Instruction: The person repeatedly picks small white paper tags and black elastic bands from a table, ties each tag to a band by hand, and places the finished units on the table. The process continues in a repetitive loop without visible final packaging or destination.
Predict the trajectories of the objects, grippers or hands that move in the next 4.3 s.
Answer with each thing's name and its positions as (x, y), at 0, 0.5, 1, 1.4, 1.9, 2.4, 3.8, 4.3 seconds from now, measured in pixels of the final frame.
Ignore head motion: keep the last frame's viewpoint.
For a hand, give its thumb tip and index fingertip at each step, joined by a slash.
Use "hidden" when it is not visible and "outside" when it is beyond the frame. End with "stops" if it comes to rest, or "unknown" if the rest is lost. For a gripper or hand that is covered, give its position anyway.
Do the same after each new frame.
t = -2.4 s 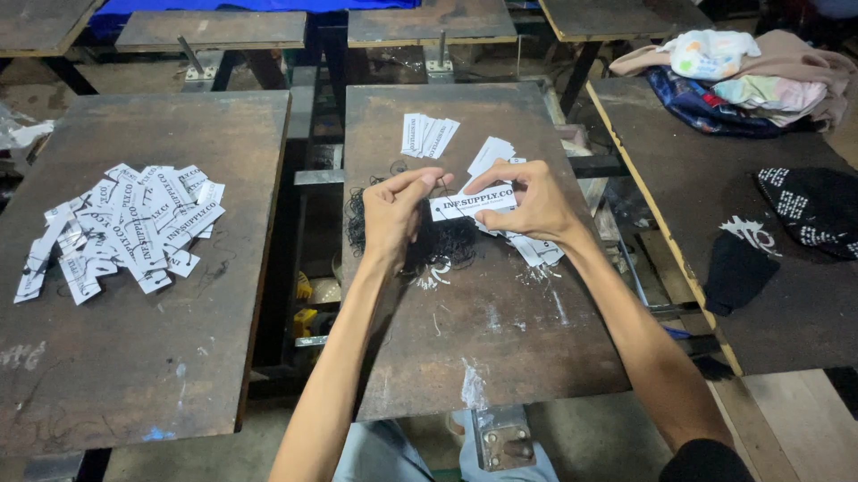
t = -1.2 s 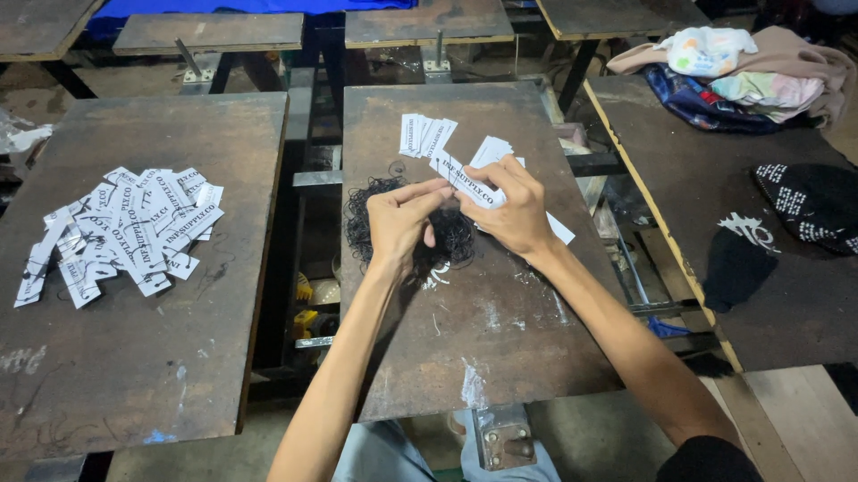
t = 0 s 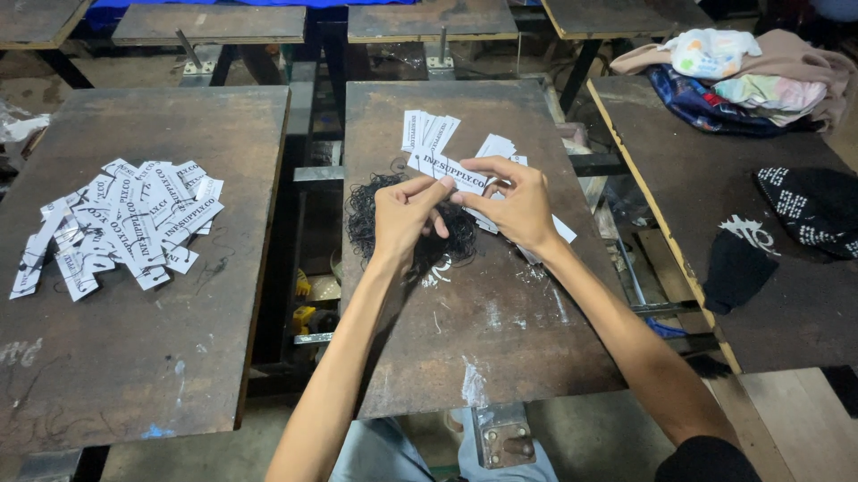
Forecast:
white paper tag: (449, 171) (382, 151) (123, 194) (123, 206) (131, 201) stops
black elastic band: (436, 174) (365, 153) (121, 202) hidden hidden hidden hidden hidden
black elastic band: hidden hidden hidden hidden (470, 226) (465, 229) (446, 225) (452, 194)
left hand: (452, 184)/(446, 178) (384, 159)/(374, 149) (126, 193)/(130, 193) (125, 195)/(134, 187) (138, 157)/(150, 157) (399, 152)/(414, 175) (433, 200)/(441, 198) (433, 211)/(438, 205)
right hand: (453, 198)/(461, 158) (463, 173)/(474, 154) (471, 168)/(475, 162) (476, 170)/(477, 170) (478, 232)/(476, 238) (463, 238)/(474, 234) (445, 284)/(442, 284) (464, 189)/(464, 183)

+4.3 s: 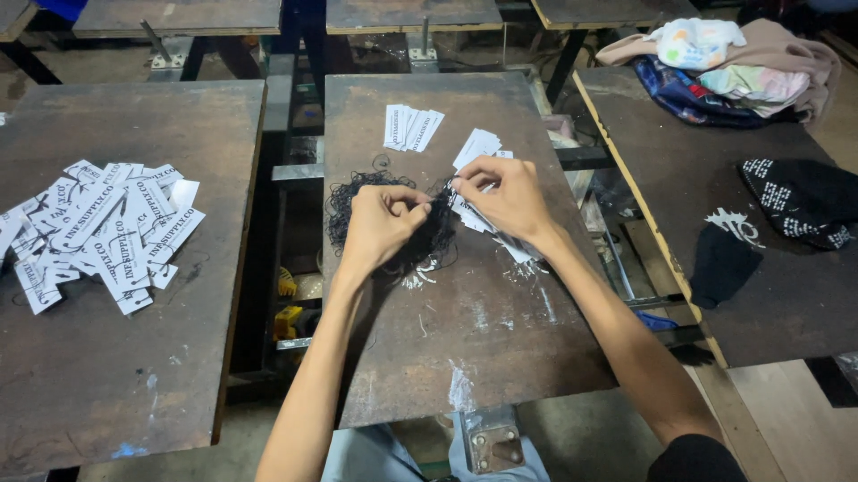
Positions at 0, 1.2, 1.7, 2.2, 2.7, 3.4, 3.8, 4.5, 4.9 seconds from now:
white paper tag: (485, 206) (485, 183) (463, 178) (461, 185) (460, 192) (459, 199) (457, 197) (473, 170) (481, 164)
black elastic band: (441, 193) (405, 170) (414, 179) (425, 186) (426, 188) (431, 188) (421, 186) (419, 164) (429, 169)
left hand: (422, 211)/(427, 204) (410, 173)/(406, 158) (413, 184)/(412, 171) (424, 191)/(426, 180) (426, 191)/(430, 181) (434, 192)/(432, 182) (417, 183)/(422, 177) (370, 158)/(382, 160) (372, 159)/(384, 160)
right hand: (453, 187)/(453, 182) (488, 186)/(490, 187) (475, 168)/(468, 167) (465, 170)/(458, 171) (463, 180)/(454, 183) (459, 191)/(451, 186) (460, 188)/(451, 184) (480, 177)/(473, 160) (487, 166)/(483, 149)

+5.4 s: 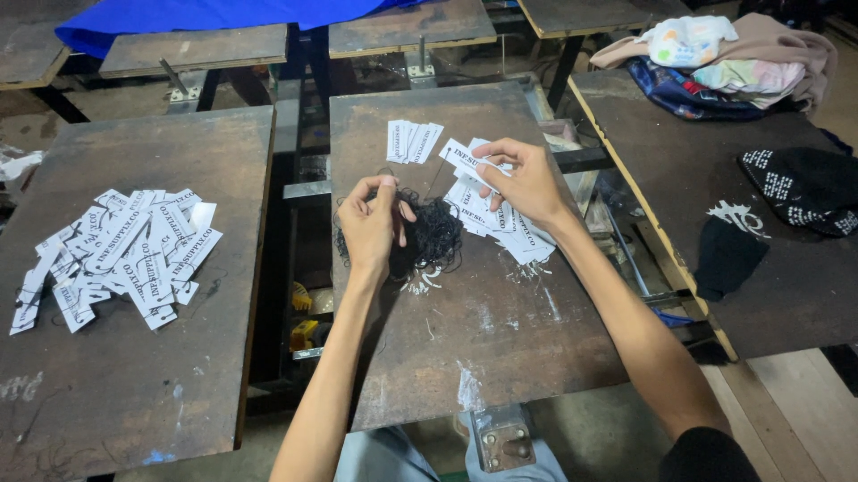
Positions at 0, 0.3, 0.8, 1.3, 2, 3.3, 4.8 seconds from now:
white paper tag: (472, 166) (470, 162) (458, 166) (442, 222) (447, 186) (436, 173) (428, 177)
black elastic band: (426, 181) (430, 179) (431, 182) (426, 206) (422, 192) (416, 184) (422, 182)
left hand: (391, 183)/(399, 182) (402, 188)/(410, 188) (441, 211)/(439, 208) (426, 206)/(428, 190) (422, 194)/(428, 182) (426, 197)/(428, 189) (428, 188)/(428, 182)
right hand: (480, 169)/(476, 153) (478, 166)/(477, 148) (465, 167)/(467, 151) (444, 218)/(439, 206) (455, 186)/(449, 167) (458, 170)/(452, 157) (441, 186)/(445, 174)

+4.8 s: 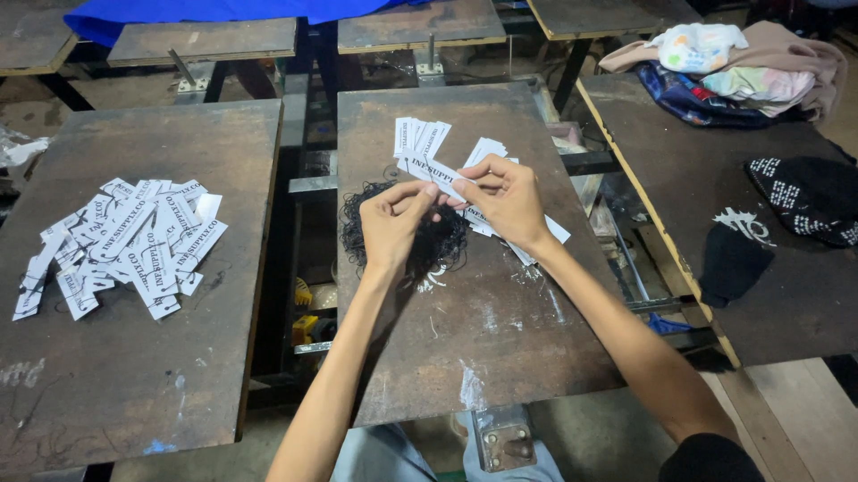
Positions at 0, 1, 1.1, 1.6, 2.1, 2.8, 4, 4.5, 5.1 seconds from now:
white paper tag: (437, 175) (444, 235) (444, 239) (447, 201) (438, 165) (380, 159) (137, 211) stops
black elastic band: (432, 179) (446, 208) (447, 211) (452, 185) (438, 173) (377, 167) hidden hidden hidden
black elastic band: hidden hidden hidden hidden hidden hidden (445, 192) (426, 184) (438, 170)
left hand: (437, 186)/(437, 180) (445, 204)/(447, 195) (448, 208)/(447, 197) (446, 195)/(448, 172) (453, 192)/(448, 182) (394, 171)/(394, 173) (309, 121)/(320, 130) (417, 164)/(420, 162) (433, 172)/(436, 164)
right hand: (451, 184)/(454, 172) (459, 213)/(453, 204) (461, 218)/(453, 210) (470, 184)/(465, 173) (459, 172)/(465, 166) (462, 172)/(458, 166) (445, 189)/(442, 186) (435, 191)/(433, 190) (442, 169)/(438, 166)

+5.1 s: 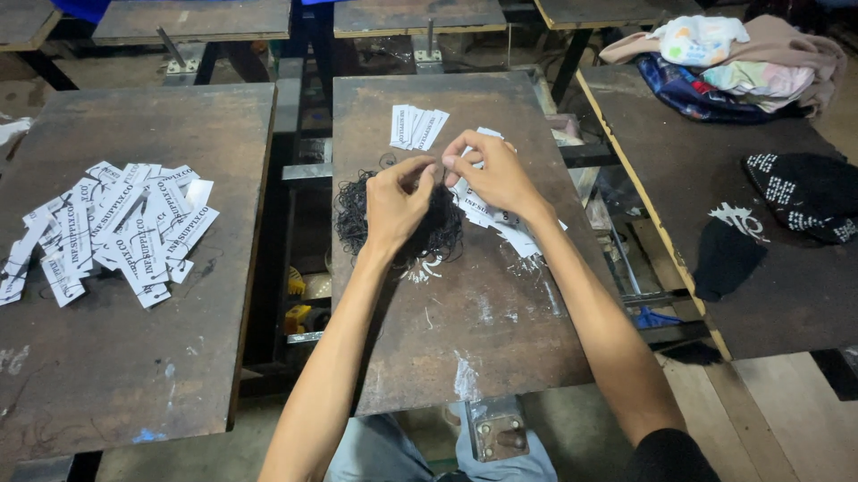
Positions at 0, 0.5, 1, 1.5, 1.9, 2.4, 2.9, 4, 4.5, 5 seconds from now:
white paper tag: hidden hidden hidden hidden hidden hidden (506, 199) (508, 182) (483, 180) (476, 186)
black elastic band: (440, 167) (451, 167) (457, 165) (457, 165) (458, 157) (456, 158) (432, 167) (445, 167) stops
left hand: (434, 169)/(438, 161) (448, 187)/(445, 173) (442, 175)/(440, 165) (452, 194)/(454, 187) (432, 173)/(436, 167) (443, 161)/(457, 174) (435, 164)/(432, 147) (442, 173)/(442, 165) stops
right hand: (444, 167)/(440, 163) (453, 141)/(452, 140) (472, 131)/(465, 126) (468, 134)/(462, 130) (470, 136)/(463, 129) (464, 140)/(455, 127) (479, 184)/(479, 180) (506, 164)/(498, 150) (461, 159)/(466, 144) (454, 167)/(457, 154)

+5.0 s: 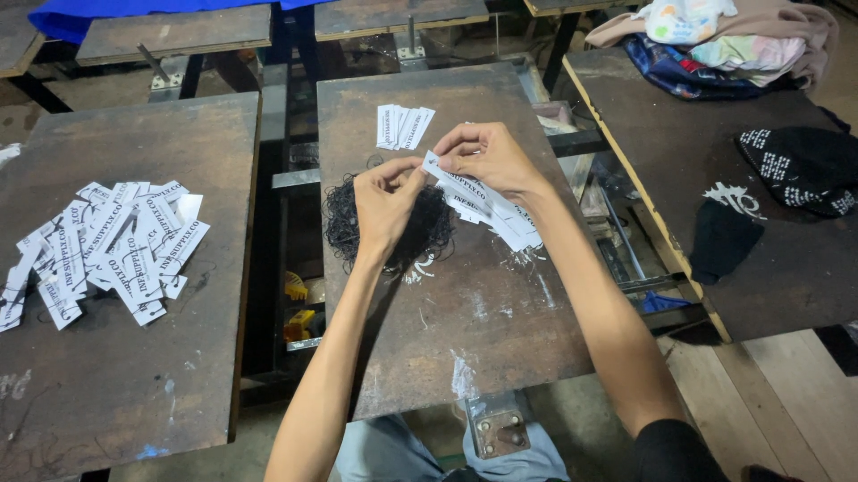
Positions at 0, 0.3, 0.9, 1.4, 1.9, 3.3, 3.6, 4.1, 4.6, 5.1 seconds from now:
white paper tag: (457, 181) (457, 180) (450, 172) (447, 164) (454, 151) (461, 104) (460, 103) (442, 142) (441, 213) (439, 168)
black elastic band: (425, 165) (425, 163) (420, 162) (413, 164) (404, 150) (442, 137) (445, 145) (422, 167) (414, 187) (398, 171)
left hand: (426, 168)/(428, 160) (421, 172)/(430, 159) (417, 164)/(421, 159) (420, 168)/(416, 165) (392, 147)/(399, 139) (456, 189)/(452, 174) (459, 194)/(460, 181) (436, 192)/(440, 186) (402, 164)/(403, 158) (400, 173)/(395, 173)
right hand: (433, 163)/(436, 149) (433, 166)/(436, 149) (429, 174)/(430, 150) (446, 176)/(438, 158) (451, 161)/(445, 143) (470, 116)/(472, 101) (473, 112)/(479, 98) (454, 135)/(448, 125) (450, 200)/(441, 186) (460, 163)/(449, 148)

